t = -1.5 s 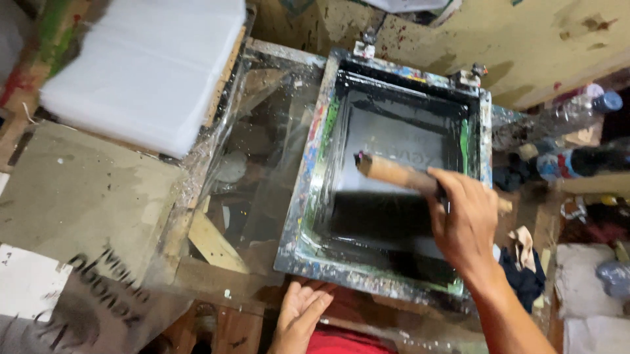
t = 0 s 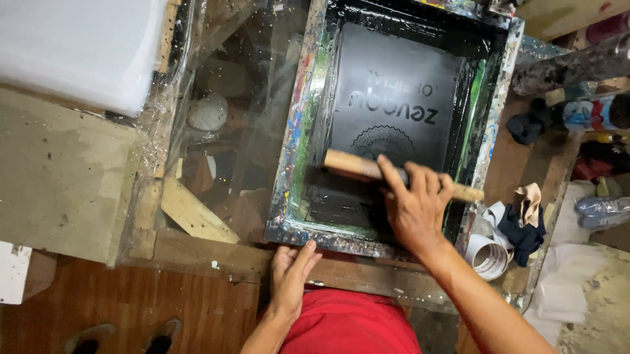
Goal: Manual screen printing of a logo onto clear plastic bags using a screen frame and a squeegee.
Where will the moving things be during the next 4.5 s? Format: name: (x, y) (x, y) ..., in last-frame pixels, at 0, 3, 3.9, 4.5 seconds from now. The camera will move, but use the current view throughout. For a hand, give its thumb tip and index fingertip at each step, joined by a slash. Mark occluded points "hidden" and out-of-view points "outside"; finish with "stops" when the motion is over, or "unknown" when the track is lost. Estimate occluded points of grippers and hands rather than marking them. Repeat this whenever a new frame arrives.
wooden squeegee: (404, 179) (618, 110) (399, 209) (430, 29)
paint-splattered screen frame: (396, 123) (446, 130) (396, 128) (393, 124)
clear plastic bag with logo: hidden (132, 186) (55, 319) hidden
left hand: (311, 245)/(301, 255) (38, 239)/outside (308, 249)/(302, 256) (310, 245)/(308, 249)
right hand: (389, 190)/(384, 158) outside (387, 215)/(386, 185) (416, 58)/(421, 9)

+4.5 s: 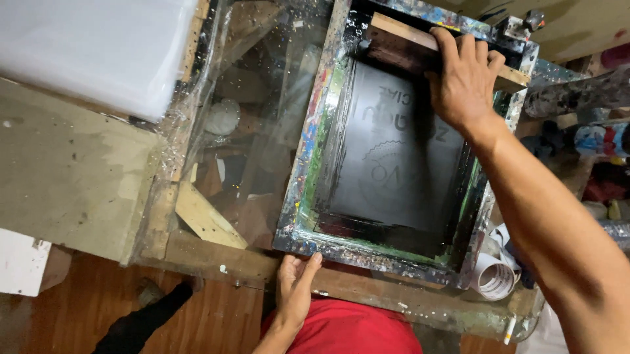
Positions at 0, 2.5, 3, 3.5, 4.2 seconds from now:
wooden squeegee: (445, 54) outside (474, 230) (459, 36) (413, 248)
paint-splattered screen frame: (404, 143) (463, 146) (418, 160) (404, 156) (410, 150)
clear plastic bag with logo: hidden (180, 197) (103, 306) hidden hidden
left hand: (316, 256)/(314, 260) (73, 251)/(59, 240) (332, 291)/(323, 261) (324, 270)/(297, 281) (319, 263)/(308, 272)
right hand: (430, 81)/(437, 35) outside (483, 239)/(482, 214) (454, 58)/(446, 19) (403, 243)/(395, 224)

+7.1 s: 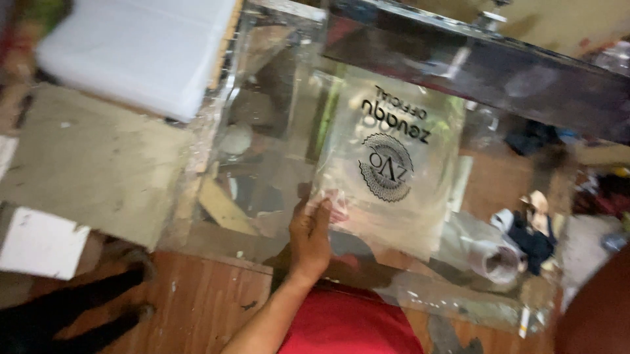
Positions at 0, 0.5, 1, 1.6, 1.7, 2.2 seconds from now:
wooden squeegee: hidden hidden (518, 134) (417, 213) (412, 208) (415, 158)
paint-splattered screen frame: hidden hidden (413, 115) (404, 140) stops
clear plastic bag with logo: (387, 165) (140, 178) (76, 190) stops
left hand: (321, 198)/(334, 205) outside outside (318, 245)/(300, 254) (318, 244)/(303, 252) (319, 241)/(311, 236)

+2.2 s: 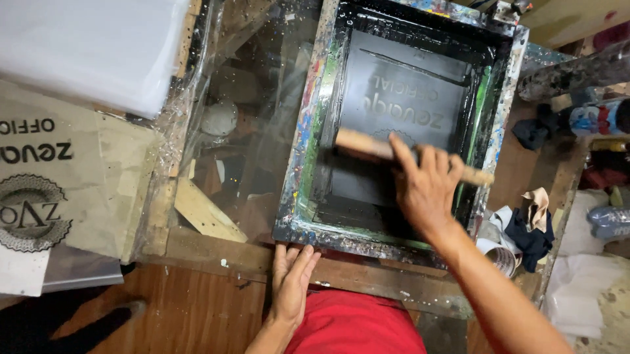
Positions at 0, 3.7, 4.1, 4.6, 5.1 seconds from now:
wooden squeegee: (413, 159) hidden (422, 246) (430, 86) (399, 201)
left hand: (308, 251)/(300, 244) (242, 295)/(225, 256) (320, 280)/(301, 276) (320, 269)/(303, 274) (312, 247)/(306, 255)

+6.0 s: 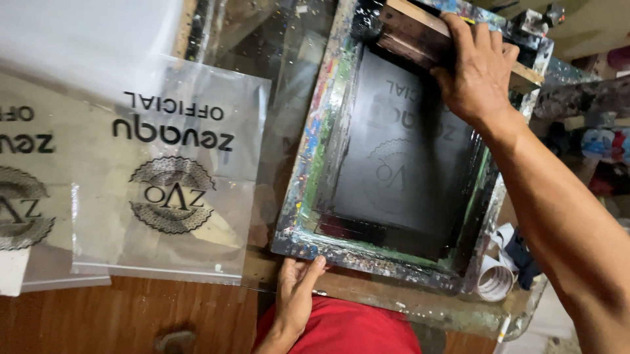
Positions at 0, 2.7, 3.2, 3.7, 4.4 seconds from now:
wooden squeegee: (458, 47) hidden hidden hidden outside
paint-splattered screen frame: (408, 143) hidden hidden (527, 108) outside
clear plastic bag with logo: hidden (164, 175) outside outside outside
left hand: (320, 260)/(317, 250) outside outside outside (376, 91)/(369, 87)

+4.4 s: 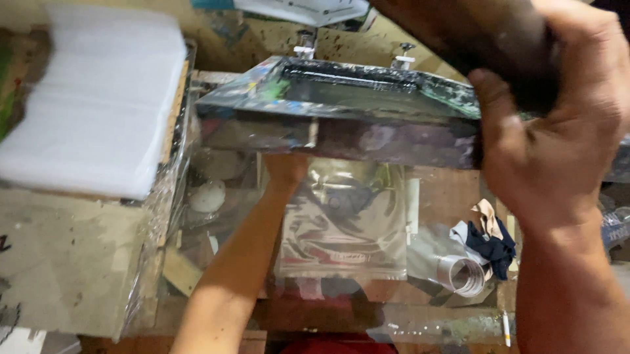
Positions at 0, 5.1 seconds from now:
left hand: (310, 148)/(304, 147) (137, 273)/(107, 272)

